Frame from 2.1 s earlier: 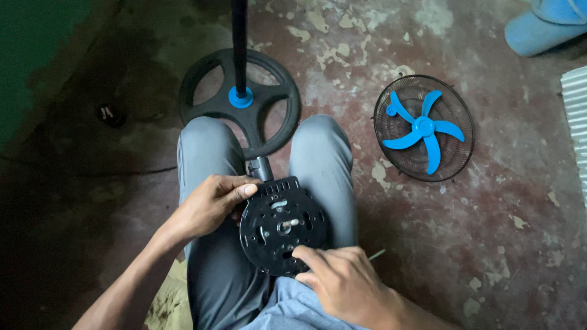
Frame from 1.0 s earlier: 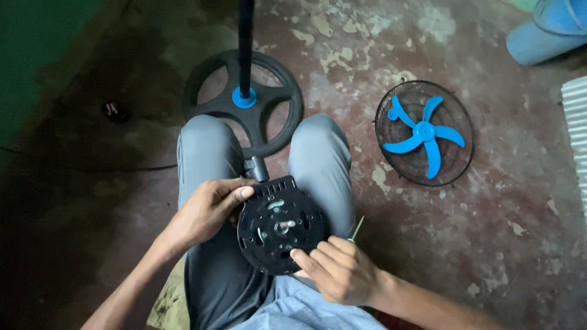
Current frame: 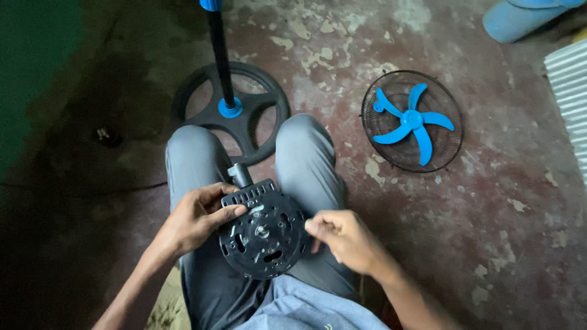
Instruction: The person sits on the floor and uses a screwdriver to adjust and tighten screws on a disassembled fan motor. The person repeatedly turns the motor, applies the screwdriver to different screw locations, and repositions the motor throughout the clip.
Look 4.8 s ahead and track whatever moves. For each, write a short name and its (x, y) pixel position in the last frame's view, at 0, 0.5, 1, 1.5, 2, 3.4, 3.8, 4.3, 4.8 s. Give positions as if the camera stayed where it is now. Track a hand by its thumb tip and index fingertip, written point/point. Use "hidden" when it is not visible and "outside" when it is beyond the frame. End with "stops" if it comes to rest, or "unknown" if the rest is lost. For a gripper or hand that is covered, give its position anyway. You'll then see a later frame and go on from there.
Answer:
black fan motor: (262, 231) (259, 237) (263, 230) (269, 228) (268, 230) (265, 247) (262, 238) (264, 236) (261, 229)
yellow-handled screwdriver: hidden hidden hidden (353, 274) (353, 274) (354, 266) (318, 211) (343, 228) (331, 265)
left hand: (242, 211)/(245, 201) (238, 215)/(241, 200) (242, 211)/(245, 194) (236, 191)/(249, 198) (222, 165)/(240, 193) (242, 224)/(241, 220) (244, 210)/(240, 210) (244, 206)/(240, 205) (240, 194)/(240, 197)
right hand: (308, 223)/(308, 237) (294, 223)/(310, 236) (298, 221)/(315, 232) (308, 216)/(324, 227) (308, 218)/(324, 227) (292, 223)/(284, 223) (289, 213)/(277, 203) (310, 230)/(308, 220) (289, 285)/(315, 242)

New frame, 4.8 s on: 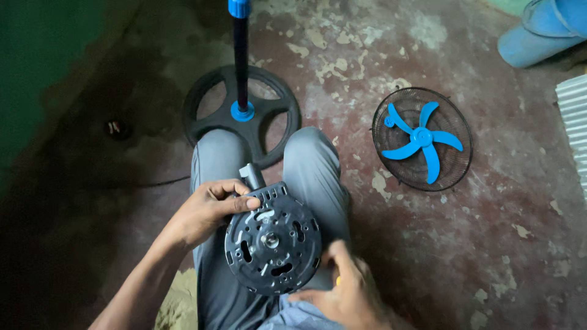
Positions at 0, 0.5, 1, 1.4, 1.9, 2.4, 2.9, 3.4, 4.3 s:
black fan motor: (271, 240) (272, 244) (275, 243) (275, 245) (270, 241) (279, 235) (289, 231) (287, 232) (283, 243)
yellow-handled screwdriver: (338, 280) (336, 283) (334, 287) (331, 290) (342, 248) (340, 248) (350, 263) (362, 280) (347, 276)
left hand: (253, 203)/(252, 205) (255, 205)/(253, 210) (256, 211)/(255, 210) (258, 212)/(258, 211) (253, 204)/(256, 206) (265, 200)/(261, 206) (278, 192)/(267, 202) (262, 192)/(267, 201) (251, 216)/(258, 213)
right hand: (295, 298)/(323, 256) (284, 293)/(309, 206) (287, 292)/(311, 205) (289, 294)/(295, 273) (287, 289)/(291, 269) (301, 278)/(297, 267) (294, 291)/(299, 262) (268, 293)/(277, 251) (266, 298)/(274, 273)

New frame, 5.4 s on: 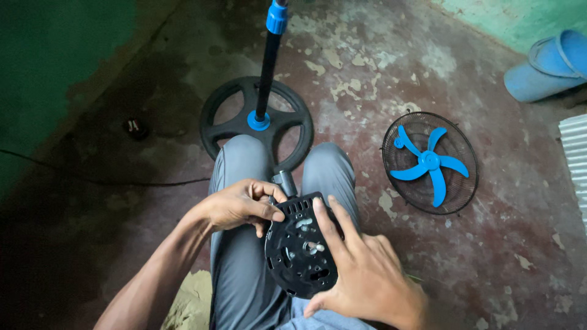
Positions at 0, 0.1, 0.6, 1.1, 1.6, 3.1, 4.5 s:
black fan motor: (305, 245) (303, 246) (305, 249) (303, 256) (307, 257) (314, 249) (307, 241)
yellow-handled screwdriver: (412, 278) (410, 278) (409, 276) (402, 291) (404, 289) hidden hidden
left hand: (280, 216)/(285, 210) (280, 215)/(285, 209) (283, 217)/(286, 212) (285, 219)/(287, 216) (281, 217)/(281, 206) (330, 227)/(331, 223) (321, 187)/(324, 188)
right hand: (305, 317)/(319, 197) (305, 319)/(315, 202) (309, 305)/(310, 214) (305, 305)/(308, 228) (306, 307)/(313, 227) (318, 289)/(343, 235) (306, 281)/(338, 216)

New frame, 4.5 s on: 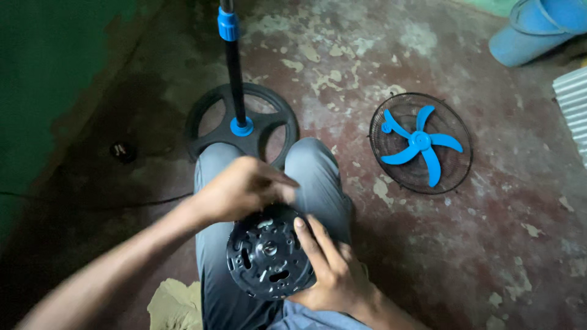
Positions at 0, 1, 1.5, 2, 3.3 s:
left hand: (284, 195)/(289, 195) (205, 190)/(211, 156) (171, 181)/(208, 152) (150, 183)/(209, 145) (163, 173)/(222, 136)
right hand: (279, 290)/(302, 221) (280, 299)/(304, 214) (293, 307)/(307, 209) (293, 205)/(287, 192) (222, 201)/(213, 189)

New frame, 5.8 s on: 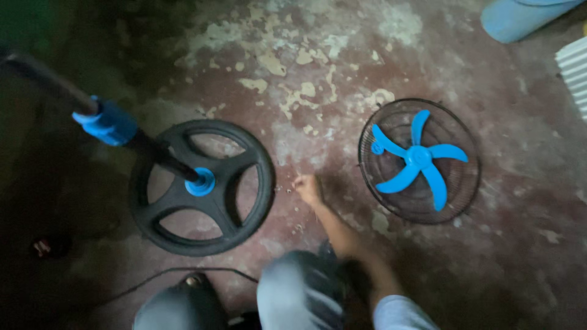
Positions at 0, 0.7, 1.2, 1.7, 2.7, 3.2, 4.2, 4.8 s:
left hand: outside/(233, 325) outside outside outside outside outside outside outside
right hand: (289, 181)/(288, 178) outside outside outside outside outside outside outside

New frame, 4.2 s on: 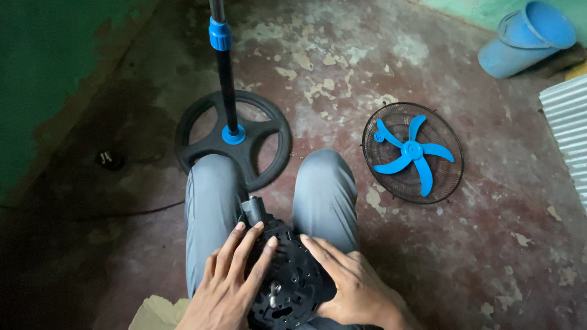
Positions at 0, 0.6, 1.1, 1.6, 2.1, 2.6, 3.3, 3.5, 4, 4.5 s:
black fan motor: (283, 273) (281, 271) (276, 265) (272, 265) (269, 273) (267, 268) (268, 274) (270, 272) (267, 267) (264, 267)
yellow-handled screwdriver: hidden (331, 273) (375, 248) (373, 250) (358, 278) (356, 274) (355, 279) (354, 281) (353, 287) (353, 279)
left hand: (256, 288)/(272, 239) (253, 297)/(280, 248) (261, 315)/(274, 244) (253, 314)/(276, 241) (259, 319)/(262, 233) (237, 321)/(209, 246) (245, 293)/(235, 254) (246, 290)/(236, 252) (241, 276)/(236, 242) (240, 284)/(230, 246)
right hand: (314, 307)/(309, 234) (317, 295)/(303, 236) (311, 295)/(302, 229) (308, 294)/(303, 227) outside/(272, 253) (272, 321)/(278, 254) (274, 325)/(283, 260) (265, 326)/(278, 255) (275, 328)/(280, 246) (277, 320)/(276, 255)

